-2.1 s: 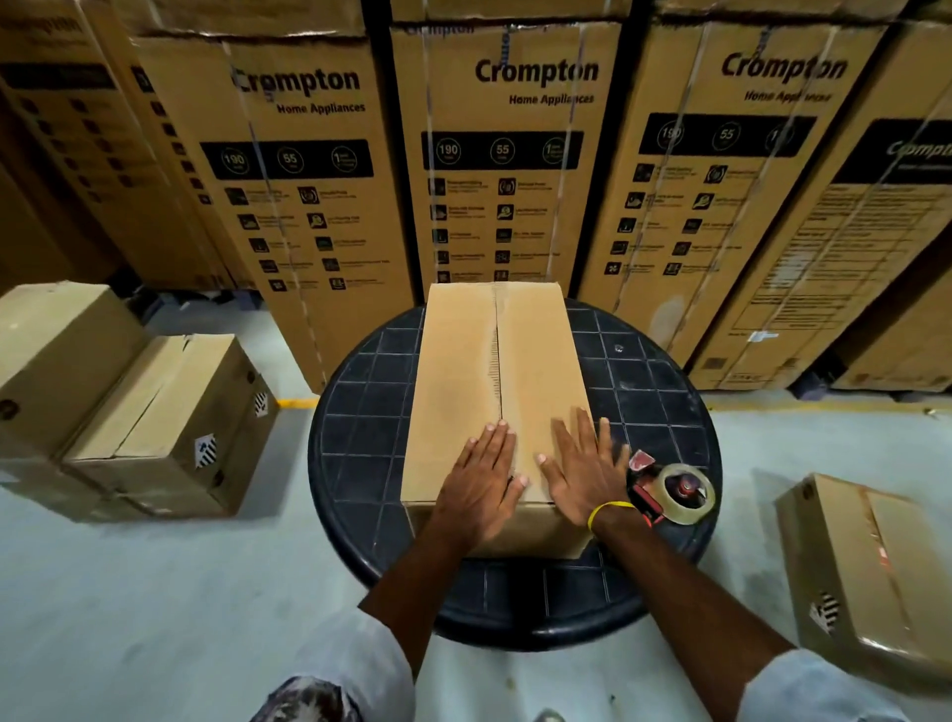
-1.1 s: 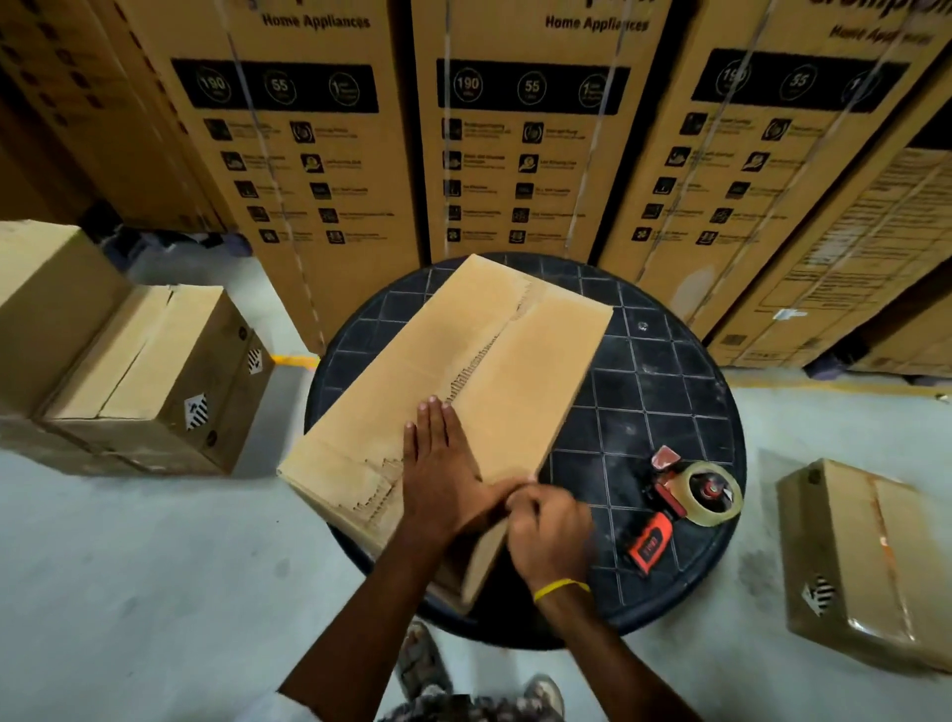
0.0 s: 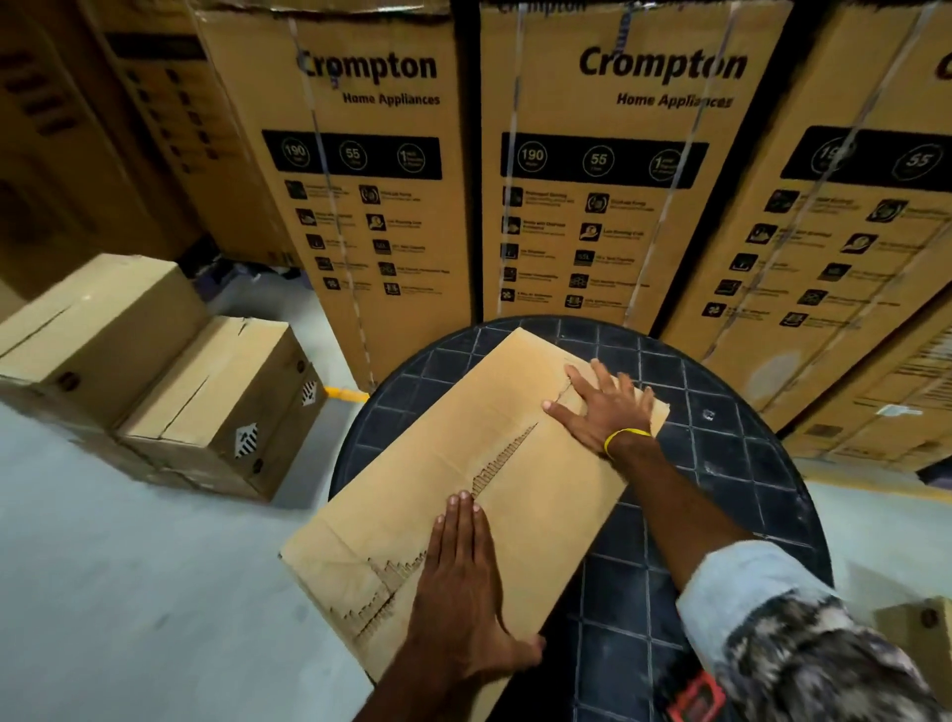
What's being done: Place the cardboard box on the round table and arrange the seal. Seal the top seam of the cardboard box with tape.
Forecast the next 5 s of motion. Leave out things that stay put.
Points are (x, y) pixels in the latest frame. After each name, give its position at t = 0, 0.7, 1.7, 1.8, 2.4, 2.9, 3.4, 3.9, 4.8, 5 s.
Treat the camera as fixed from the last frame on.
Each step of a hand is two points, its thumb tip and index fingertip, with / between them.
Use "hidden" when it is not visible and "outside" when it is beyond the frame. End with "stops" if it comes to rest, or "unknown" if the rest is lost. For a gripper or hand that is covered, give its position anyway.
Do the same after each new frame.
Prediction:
plain brown cardboard box: (476, 499) (524, 502) (496, 491) (493, 489) (509, 496) (545, 513) (556, 524) stops
red tape dispenser with clear tape roll: (696, 694) (696, 694) (758, 654) (758, 657) (806, 636) (871, 495) (616, 482) (581, 482) (499, 437) (488, 438)
left hand: (556, 631)/(473, 497) (450, 591)/(509, 455) (611, 641)/(593, 486) (609, 642)/(592, 488) (636, 650)/(601, 489) (669, 654)/(618, 492) (521, 509)/(552, 488) (500, 497)/(504, 492) (345, 424)/(359, 432) (345, 425)/(360, 435)
right hand: (547, 399)/(572, 367) (664, 528)/(714, 508) (801, 638)/(775, 639) (757, 689)/(734, 687) (751, 624)/(761, 634) (775, 539)/(788, 558) (592, 552)/(596, 527) (567, 556)/(565, 502) (499, 490)/(503, 457) (502, 489)/(508, 480)

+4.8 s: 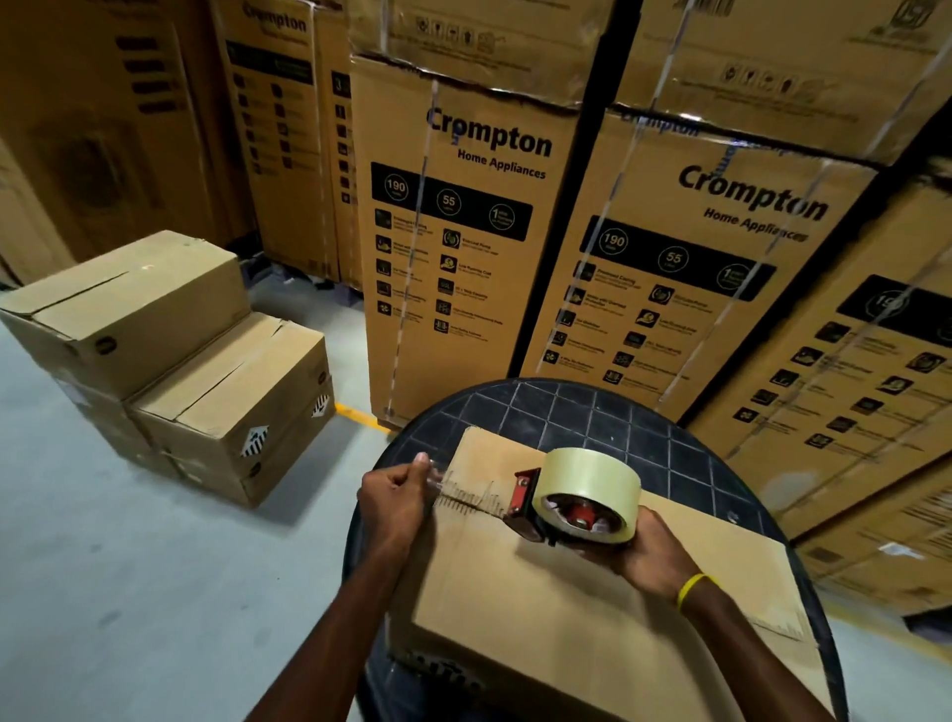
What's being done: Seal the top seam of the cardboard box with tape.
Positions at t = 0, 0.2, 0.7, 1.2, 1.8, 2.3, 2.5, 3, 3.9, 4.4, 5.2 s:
plain brown cardboard box: (595, 595) (595, 595) (595, 595) (597, 597) (603, 603) (606, 605) (605, 602) (589, 596) (550, 555) (553, 557) (575, 517)
red tape dispenser with clear tape roll: (573, 503) (557, 501) (549, 505) (542, 509) (539, 506) (623, 543) (706, 573) (728, 585) (714, 575) (810, 632) (755, 667)
left hand: (424, 457)/(435, 468) (419, 457)/(429, 470) (414, 474)/(426, 484) (434, 497)/(452, 526) (513, 615)/(494, 488) (515, 594)/(493, 488) (513, 593)/(495, 489) outside/(675, 580) (640, 703)/(638, 540) (648, 709)/(640, 540) (686, 721)/(700, 613)
right hand: (571, 557)/(574, 524) (568, 557)/(575, 548) (562, 553)/(586, 553) (572, 552)/(588, 552) (563, 551)/(586, 551) (648, 592)/(670, 583) (735, 619)/(754, 612) (743, 638)/(764, 629) (721, 623)/(745, 620) (829, 701)/(815, 674) outside

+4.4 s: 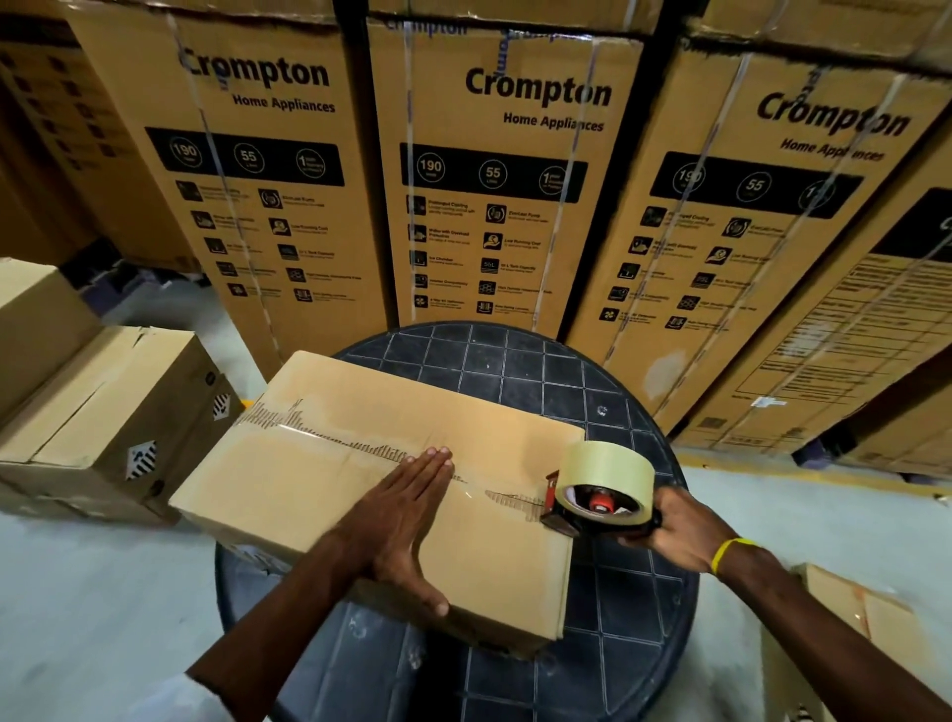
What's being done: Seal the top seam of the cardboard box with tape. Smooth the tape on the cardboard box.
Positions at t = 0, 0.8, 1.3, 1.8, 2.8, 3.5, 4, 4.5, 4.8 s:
plain brown cardboard box: (390, 491) (418, 450) (410, 450) (415, 447) (425, 451) stops
red tape dispenser with clear tape roll: (598, 493) (544, 534) (611, 618) (602, 630) (622, 609) (614, 623) stops
left hand: (454, 601)/(450, 454) (495, 600)/(516, 503) (494, 583)/(523, 494) (548, 551)/(549, 548) (552, 549)/(550, 550) (552, 546)/(548, 549) (512, 593)/(534, 510) (506, 586)/(534, 508) (498, 600)/(535, 511)
right hand: (619, 546)/(621, 526) (549, 610)/(568, 614) (601, 694)/(619, 672) (608, 701)/(631, 701) (595, 594)/(572, 628) (544, 568)/(542, 567) (532, 566)/(531, 568) (520, 554)/(518, 554) (514, 585)/(525, 586)

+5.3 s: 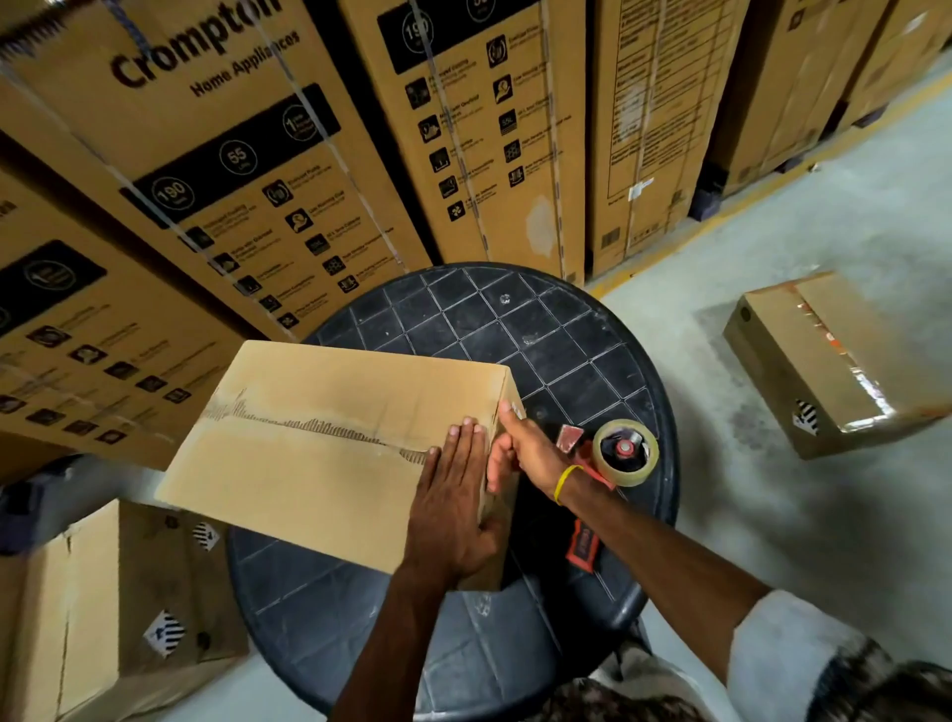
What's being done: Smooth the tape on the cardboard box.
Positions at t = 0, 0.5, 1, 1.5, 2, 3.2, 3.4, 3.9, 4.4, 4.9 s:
plain brown cardboard box: (353, 451) (353, 451) (350, 451) (343, 447) (345, 482) (358, 435) (357, 436) (337, 429) (348, 429) (360, 424)
left hand: (495, 514)/(478, 433) (495, 510)/(476, 432) (478, 487)/(471, 431) (355, 454)/(348, 414) (377, 474)/(360, 440) (275, 531)/(282, 514) (276, 515)/(301, 494) (291, 559)/(310, 514) (402, 545)/(385, 514) (413, 557)/(371, 515)
right hand: (500, 400)/(486, 480) (507, 404)/(510, 481) (476, 439)/(473, 441) (409, 519)/(437, 449) (439, 406)/(448, 376) (364, 402)/(372, 363) (349, 432)/(357, 379) (361, 564)/(316, 503) (407, 542)/(389, 488) (416, 554)/(399, 496)

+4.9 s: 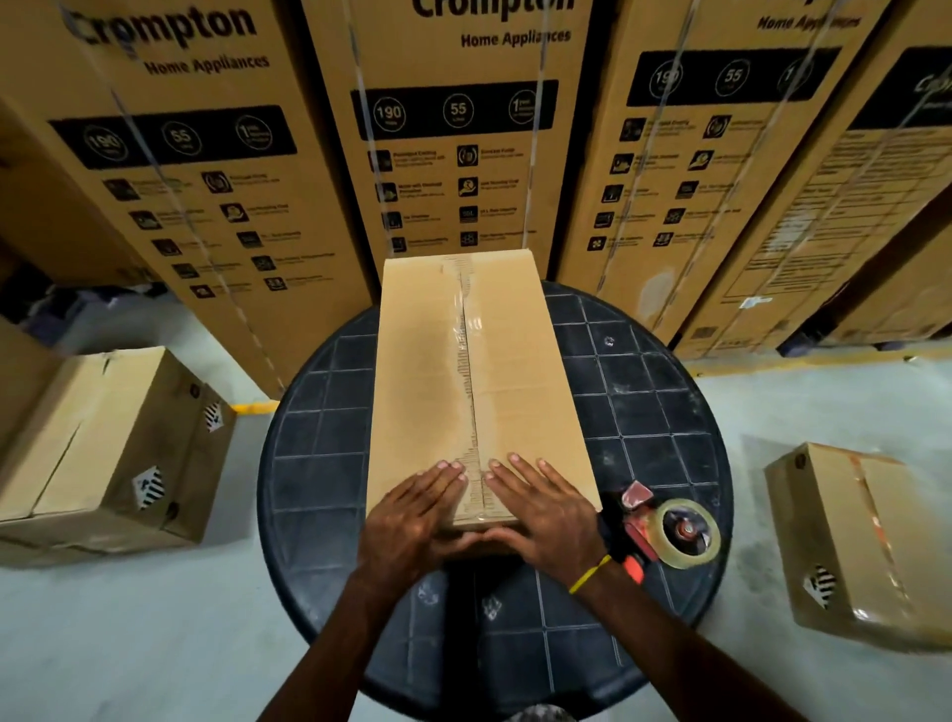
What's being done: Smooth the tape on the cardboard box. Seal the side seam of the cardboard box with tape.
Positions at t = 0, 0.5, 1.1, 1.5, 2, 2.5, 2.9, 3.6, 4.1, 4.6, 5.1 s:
plain brown cardboard box: (473, 390) (473, 393) (473, 395) (472, 401) (467, 409) stops
red tape dispenser with clear tape roll: (669, 534) (669, 534) (671, 530) (711, 468) (596, 471) (573, 481) (509, 478) (554, 482) (536, 482) (552, 477) (554, 483)
left hand: (485, 532)/(460, 475) (511, 531)/(452, 449) (509, 530)/(451, 449) (512, 529)/(453, 452) (427, 445)/(466, 440) (451, 472)/(475, 478) (426, 495)/(431, 498) (346, 515)/(347, 524) (342, 517)/(344, 525) (337, 514)/(342, 520) (369, 517)/(363, 519)
right hand: (484, 530)/(490, 471) (643, 539)/(643, 529) (618, 537)/(629, 546) (647, 510)/(653, 509) (563, 533)/(573, 487) (518, 559)/(519, 509) (510, 537)/(501, 479) (560, 545)/(536, 483) (544, 534)/(523, 481) (574, 522)/(545, 473) (581, 519)/(549, 480)

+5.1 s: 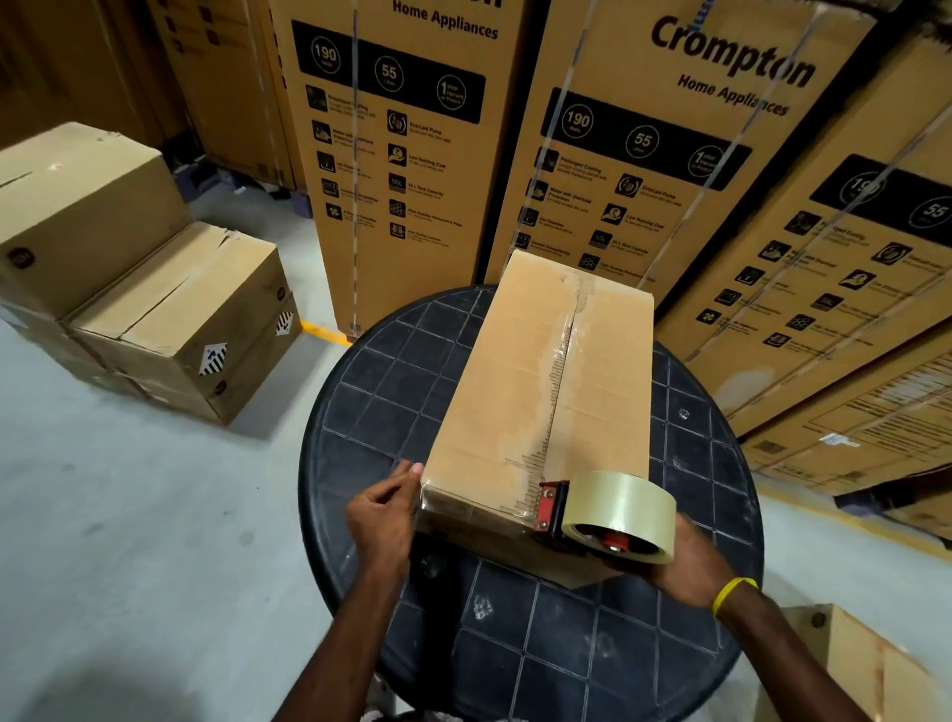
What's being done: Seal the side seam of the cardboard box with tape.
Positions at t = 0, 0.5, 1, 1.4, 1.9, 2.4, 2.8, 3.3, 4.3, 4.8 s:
plain brown cardboard box: (547, 409) (548, 413) (554, 409) (551, 413) (558, 417) (560, 416) (567, 418) (571, 422) (577, 419) (604, 429)
red tape dispenser with clear tape roll: (604, 521) (597, 515) (600, 506) (667, 538) (693, 549) (703, 555) (747, 580) (729, 581) (751, 631) (784, 627)
left hand: (423, 472)/(416, 471) (395, 466)/(382, 439) (484, 555)/(520, 486) (469, 538)/(520, 485) (486, 558)/(538, 486) (545, 608)/(598, 542) (567, 584)/(605, 545) (670, 554)/(657, 543) (668, 566)/(666, 553) (803, 587)/(742, 583)
right hand: (621, 567)/(608, 516) (616, 556)/(605, 521) (613, 560)/(602, 527) (676, 593)/(658, 539) (701, 605)/(679, 553) (711, 607)/(688, 549) (758, 634)/(746, 582) (752, 639)/(744, 607) (760, 694)/outside (840, 648)/(764, 681)

